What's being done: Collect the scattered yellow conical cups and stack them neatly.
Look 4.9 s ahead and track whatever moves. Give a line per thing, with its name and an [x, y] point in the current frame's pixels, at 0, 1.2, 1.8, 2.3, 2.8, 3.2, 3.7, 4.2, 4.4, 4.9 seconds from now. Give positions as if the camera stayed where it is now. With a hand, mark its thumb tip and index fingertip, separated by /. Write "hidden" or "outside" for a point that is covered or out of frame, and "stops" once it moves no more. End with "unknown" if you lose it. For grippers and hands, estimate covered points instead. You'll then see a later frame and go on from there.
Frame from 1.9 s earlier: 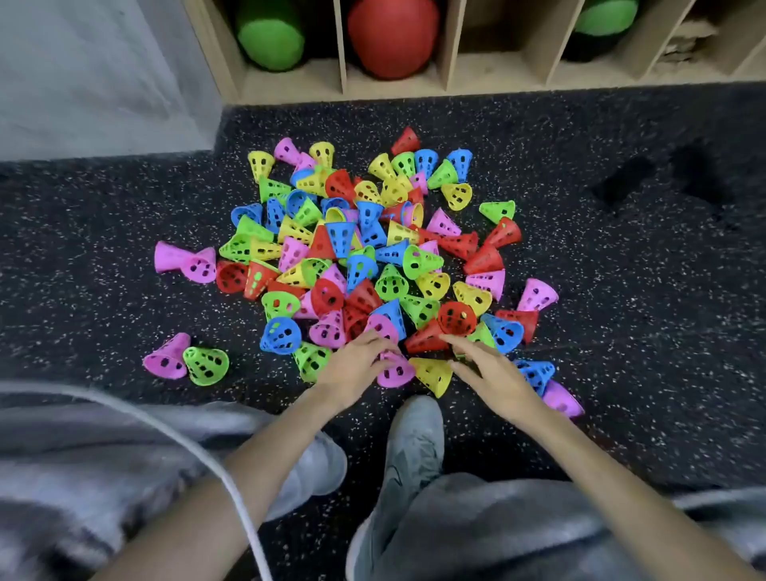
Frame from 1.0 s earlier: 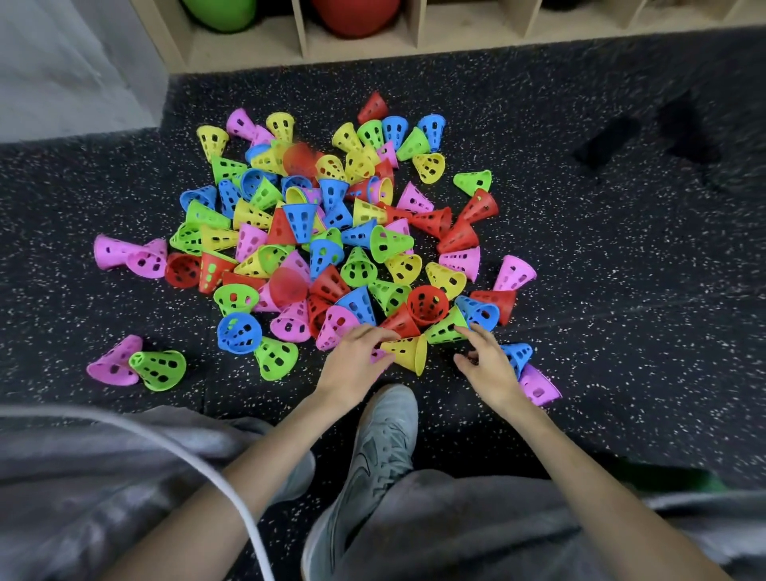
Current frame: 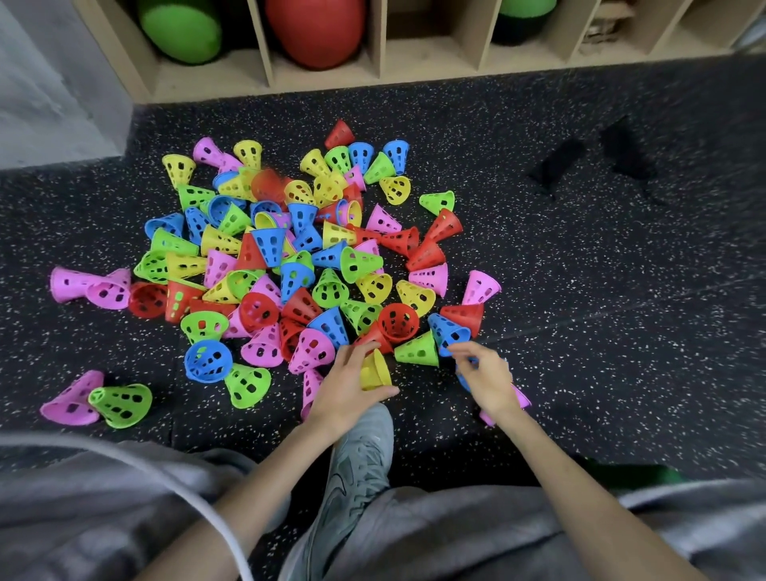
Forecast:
yellow perforated cone cup: [375, 370] [346, 359] [359, 335] [355, 338] [406, 303] [420, 304] [416, 291] [378, 312] [366, 320] [355, 320]
yellow perforated cone cup: [415, 297] [415, 290] [378, 323] [361, 334] hidden hidden hidden hidden hidden hidden
yellow perforated cone cup: [375, 286] [375, 286] [375, 286] [375, 286] [375, 286] [377, 284] [371, 284] [356, 321] [347, 325] [349, 321]
left hand: [398, 386]/[378, 341] [368, 360]/[339, 322] [391, 342]/[351, 301] [374, 356]/[356, 309] [375, 284]/[383, 288] [382, 286]/[373, 283] [374, 305]/[362, 265] [370, 332]/[354, 286] stops
right hand: [460, 360]/[446, 352] [423, 300]/[418, 286] [394, 324]/[387, 296] [371, 344]/[368, 327] [429, 303]/[426, 286] [443, 299]/[441, 285] [438, 290]/[440, 275] [396, 315]/[394, 297] [382, 323]/[377, 305] [369, 328]/[370, 309]

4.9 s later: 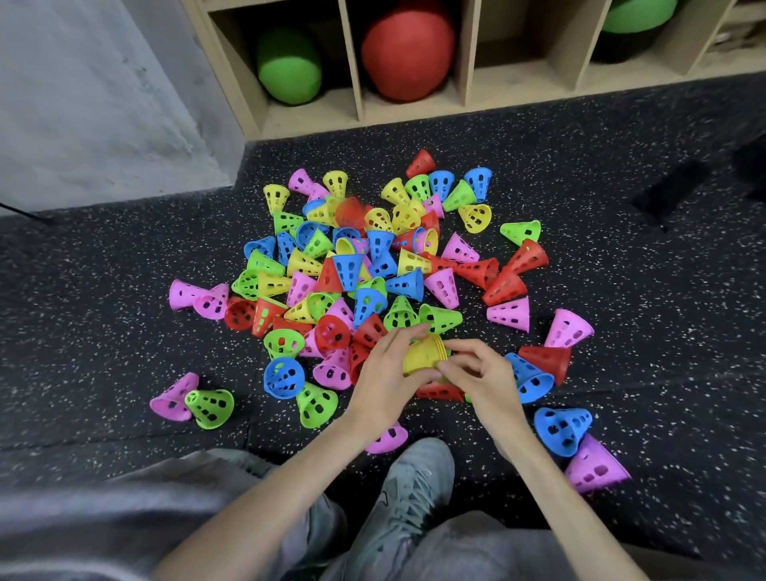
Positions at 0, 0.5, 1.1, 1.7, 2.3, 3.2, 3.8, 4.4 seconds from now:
yellow perforated cone cup: [425, 353] [450, 339] [463, 326] [465, 326] [474, 330] [422, 388] [412, 386] [426, 359]
yellow perforated cone cup: [419, 355] [442, 341] [456, 329] [458, 329] [467, 330] hidden hidden hidden
yellow perforated cone cup: [413, 262] [413, 262] [416, 260] [413, 264] [401, 354] [416, 393] [407, 389] [419, 361]
left hand: [439, 371]/[428, 325] [433, 311]/[427, 294] [430, 265]/[423, 263] [408, 266]/[409, 257] [401, 331]/[408, 324] [421, 371]/[420, 359] [412, 377]/[404, 359] [346, 305]/[340, 294]
right hand: [440, 366]/[442, 346] [469, 341]/[470, 325] [483, 330]/[487, 315] [487, 331]/[490, 316] [497, 338]/[501, 320] [436, 389]/[433, 370] [423, 398]/[423, 369] [442, 366]/[446, 341]

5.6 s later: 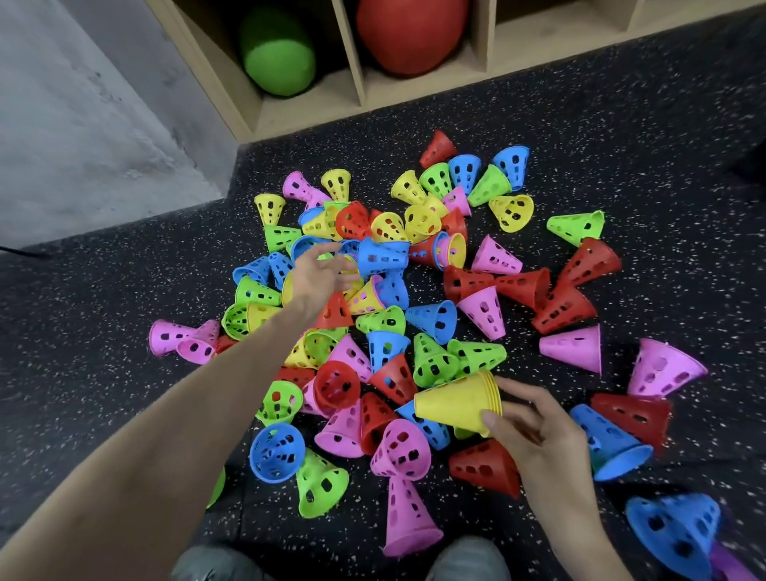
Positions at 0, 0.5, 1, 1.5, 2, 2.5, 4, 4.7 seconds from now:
yellow perforated cone cup: [461, 403] [457, 406] [462, 403] [502, 403] [476, 480] [449, 536] [496, 407] [495, 404]
yellow perforated cone cup: [452, 404] [449, 407] [455, 404] [491, 404] hidden hidden hidden hidden
yellow perforated cone cup: [348, 279] [343, 280] [331, 273] [389, 410] [448, 494] [440, 543] [487, 410] [487, 407]
yellow perforated cone cup: [365, 300] [365, 300] [365, 300] [365, 300] [365, 300] [365, 300] [370, 299] [381, 306]
left hand: [338, 263]/[340, 251] [347, 303]/[342, 276] [334, 283]/[330, 283] [383, 419]/[374, 411] [429, 507]/[425, 480] [452, 535]/[449, 468] [368, 298]/[367, 276] [389, 315]/[378, 286]
right hand: [482, 420]/[491, 385] [478, 423]/[486, 386] [484, 420]/[493, 385] [532, 428]/[547, 391] [506, 509]/[503, 476] [479, 548]/[464, 519] [518, 410]/[523, 379] [516, 406]/[520, 374]

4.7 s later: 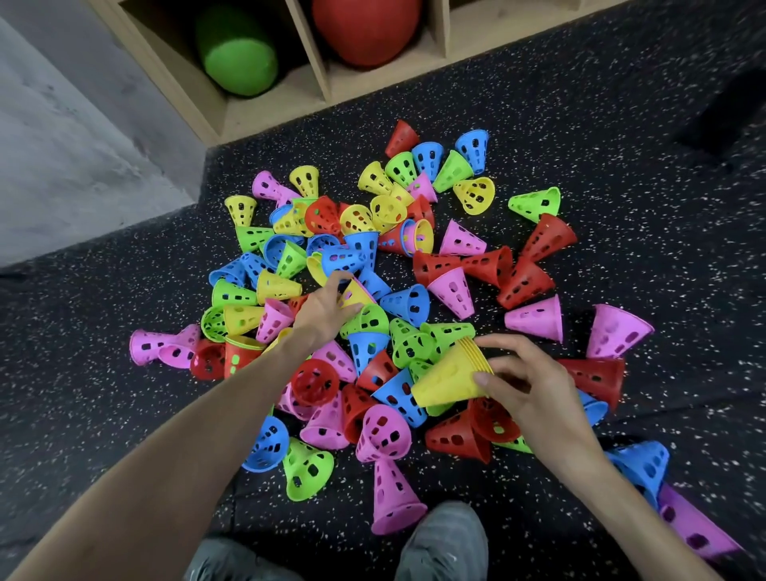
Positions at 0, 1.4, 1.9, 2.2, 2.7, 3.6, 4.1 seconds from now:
yellow perforated cone cup: [454, 375] [434, 439] [344, 464] [170, 540] [38, 358] [184, 398] [178, 413]
yellow perforated cone cup: [354, 296] [399, 450] [322, 478] [139, 579] [12, 381] [184, 402] [179, 417]
left hand: [361, 304]/[349, 277] [418, 476]/[398, 411] [366, 488]/[332, 393] outside/[149, 434] [108, 382]/[29, 273] [206, 398]/[163, 374] [200, 411]/[157, 389]
right hand: [473, 375]/[473, 345] [461, 458]/[457, 417] [387, 505]/[356, 467] [221, 559]/[156, 526] [62, 374]/outside [256, 353]/[242, 344] [269, 355]/[259, 346]

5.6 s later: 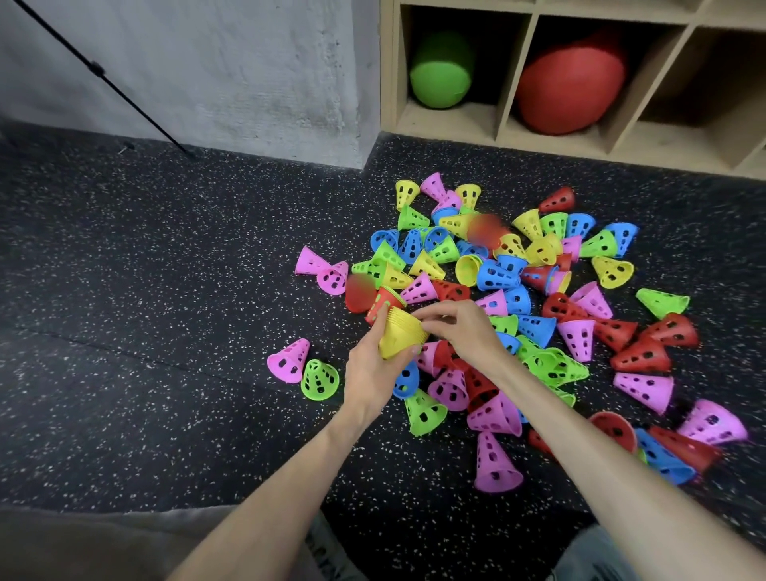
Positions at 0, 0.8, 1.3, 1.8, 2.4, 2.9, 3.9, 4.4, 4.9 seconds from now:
yellow perforated cone cup: [401, 332] [446, 335] [450, 332] [452, 330] [446, 325] [431, 326] [420, 343] [441, 349] [443, 336]
yellow perforated cone cup: [394, 296] [394, 296] [399, 297] [387, 302] [370, 335] [392, 358] [412, 348] [433, 350] [437, 337]
red perforated cone cup: [383, 305] [385, 308] [386, 309] [376, 327] [366, 353] [357, 377] stops
left hand: [419, 347]/[384, 299] [426, 327]/[417, 301] [393, 297]/[402, 284] [391, 310]/[389, 300] [370, 315]/[368, 316] [391, 332]/[395, 336] [411, 329]/[414, 317] [404, 295]/[403, 290] [397, 287]/[396, 281]
right hand: [423, 324]/[411, 316] [454, 335]/[459, 319] [457, 336]/[466, 326] [459, 331]/[465, 319] [453, 324]/[458, 311] [438, 325]/[437, 312] [429, 352]/[428, 332] [448, 357]/[454, 339] [452, 343]/[454, 328]

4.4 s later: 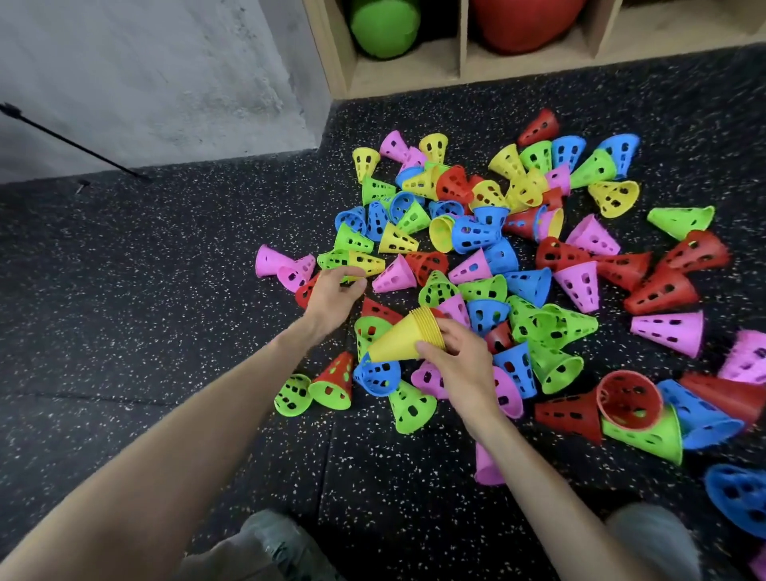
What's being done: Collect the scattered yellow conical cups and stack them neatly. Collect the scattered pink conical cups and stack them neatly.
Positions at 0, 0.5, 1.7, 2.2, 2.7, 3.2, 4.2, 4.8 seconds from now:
yellow perforated cone cup: [407, 337] [409, 321] [360, 322] [338, 346] [362, 373] [421, 369] [386, 460] [410, 462]
yellow perforated cone cup: [399, 340] [402, 323] hidden hidden hidden hidden hidden hidden
yellow perforated cone cup: [366, 264] [368, 266] [346, 351] [346, 350] [368, 377] hidden hidden hidden
left hand: [364, 281]/[365, 274] [361, 272]/[361, 265] [330, 328]/[338, 327] [332, 338]/[328, 301] [364, 371]/[366, 333] [441, 388]/[421, 339] [383, 477]/[383, 422] [418, 479]/[409, 433]
right hand: [417, 345]/[421, 322] [419, 327]/[421, 309] [361, 333]/[368, 300] [343, 353]/[352, 315] [376, 378]/[367, 345] [445, 378]/[429, 353] [392, 484]/[406, 453] [427, 483]/[423, 454]

